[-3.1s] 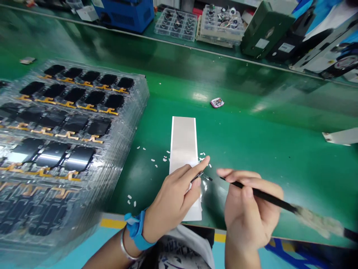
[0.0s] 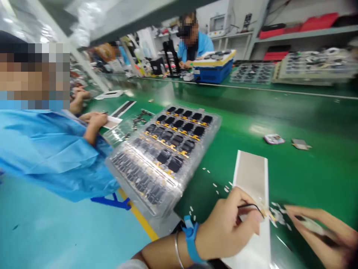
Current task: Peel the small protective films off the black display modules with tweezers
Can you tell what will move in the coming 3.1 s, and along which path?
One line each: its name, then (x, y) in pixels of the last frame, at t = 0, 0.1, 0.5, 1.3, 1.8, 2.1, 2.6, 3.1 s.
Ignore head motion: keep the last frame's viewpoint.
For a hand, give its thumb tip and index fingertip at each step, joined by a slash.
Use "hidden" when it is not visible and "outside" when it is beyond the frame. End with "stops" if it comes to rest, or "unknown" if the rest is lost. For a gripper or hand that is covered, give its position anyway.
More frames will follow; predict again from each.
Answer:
black tweezers with tape wrap: hidden (317, 227) (322, 230) (319, 248) outside (302, 210) (284, 209) (280, 205)
black display module with orange flex cable: (251, 210) (250, 209) (255, 216) (254, 215) (250, 222) (244, 229) (233, 196) (232, 192)
white and beige sticker sheet: (252, 196) (252, 196) (252, 196) (252, 196) (252, 196) (252, 196) (252, 196) (255, 206)
left hand: (259, 219)/(255, 213) (260, 219)/(258, 217) (261, 221)/(255, 221) (260, 218)/(256, 220) (251, 225)/(258, 223) (245, 232)/(251, 235) (233, 197)/(234, 202) (231, 192)/(230, 197)

